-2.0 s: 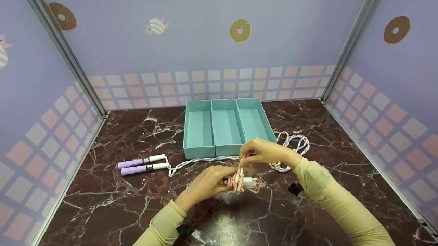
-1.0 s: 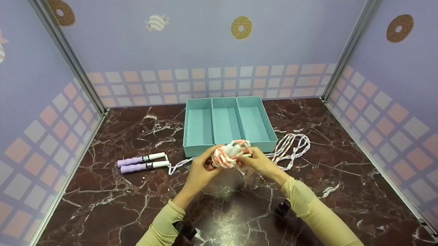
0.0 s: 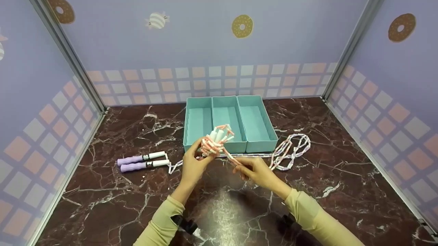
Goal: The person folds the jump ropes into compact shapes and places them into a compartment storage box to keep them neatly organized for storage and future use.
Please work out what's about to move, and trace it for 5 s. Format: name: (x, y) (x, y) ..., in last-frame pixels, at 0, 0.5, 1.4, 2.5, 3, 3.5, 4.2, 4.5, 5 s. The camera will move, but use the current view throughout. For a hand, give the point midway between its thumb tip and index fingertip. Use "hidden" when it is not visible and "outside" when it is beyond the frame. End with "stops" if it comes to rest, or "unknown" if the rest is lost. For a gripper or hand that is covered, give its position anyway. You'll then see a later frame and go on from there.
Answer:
pink and white beaded jump rope: (214, 144) (215, 145) (227, 158) (241, 183) (237, 171) (235, 156) (227, 148) (225, 144) (223, 144)
left hand: (210, 142) (210, 141) (220, 154) (233, 179) (231, 166) (229, 154) (222, 146) (220, 141) (218, 141)
right hand: (230, 164) (232, 169) (236, 174) (235, 168) (231, 154) (229, 141) (235, 149) (232, 153) (233, 162)

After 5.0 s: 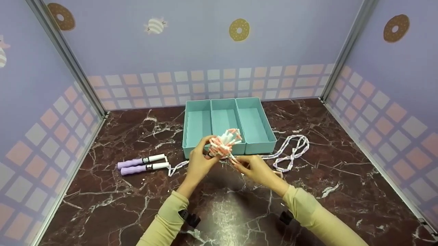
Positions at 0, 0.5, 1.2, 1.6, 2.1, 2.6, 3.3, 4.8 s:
pink and white beaded jump rope: (221, 146) (218, 146) (224, 154) (224, 153) (229, 158) (234, 169) (241, 173) (226, 157)
left hand: (217, 143) (214, 143) (217, 150) (218, 149) (222, 155) (231, 162) (237, 168) (221, 154)
right hand: (232, 163) (235, 169) (243, 173) (238, 183) (241, 186) (242, 164) (241, 156) (236, 158)

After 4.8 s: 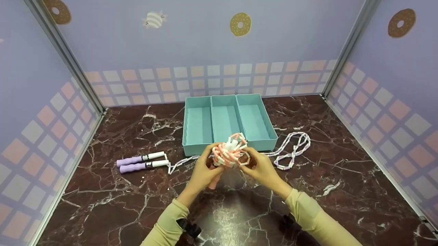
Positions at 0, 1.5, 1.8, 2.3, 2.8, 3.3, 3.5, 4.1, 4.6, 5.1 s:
pink and white beaded jump rope: (227, 155) (231, 158) stops
left hand: (222, 152) (229, 152) (229, 155) (231, 157) (232, 157) (231, 155) (231, 156) (229, 157) (233, 156) (229, 157)
right hand: (237, 156) (241, 152) (241, 152) (244, 140) (242, 144) (247, 141) (249, 144) (248, 146) (250, 144) (245, 150)

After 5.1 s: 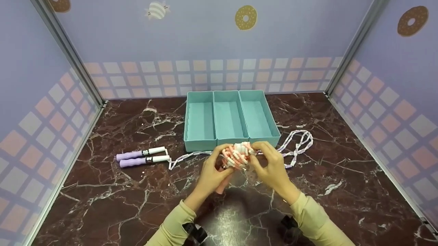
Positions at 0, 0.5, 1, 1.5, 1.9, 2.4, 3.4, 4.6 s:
pink and white beaded jump rope: (235, 158) (237, 162) (239, 165) (237, 163) (236, 157) (236, 155) (232, 149) (229, 148)
left hand: (231, 155) (233, 158) (236, 160) (235, 160) (234, 153) (235, 150) (228, 143) (223, 143)
right hand: (249, 148) (252, 154) (253, 157) (249, 153) (251, 141) (250, 137) (253, 132) (247, 132)

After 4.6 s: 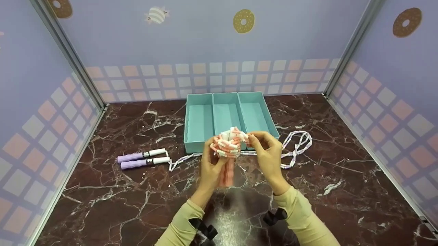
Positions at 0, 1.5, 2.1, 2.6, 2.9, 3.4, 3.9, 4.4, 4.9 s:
pink and white beaded jump rope: (228, 148) (226, 144) (225, 144) (224, 141) (221, 138) (212, 129) (207, 119) (204, 114) (204, 108)
left hand: (222, 143) (220, 137) (220, 139) (217, 137) (215, 134) (206, 124) (201, 116) (200, 111) (200, 105)
right hand: (246, 133) (247, 127) (246, 126) (246, 122) (249, 118) (254, 115) (260, 115) (264, 120) (263, 124)

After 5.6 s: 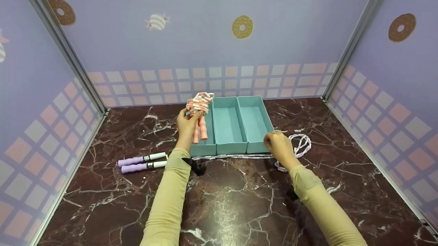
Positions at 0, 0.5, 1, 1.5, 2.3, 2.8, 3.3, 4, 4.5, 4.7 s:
pink and white beaded jump rope: (198, 110) (196, 108) (197, 109) (200, 127) stops
left hand: (195, 106) (192, 104) (192, 105) (191, 100) (184, 102) (180, 109) (176, 115) (166, 126) (157, 142) (156, 146)

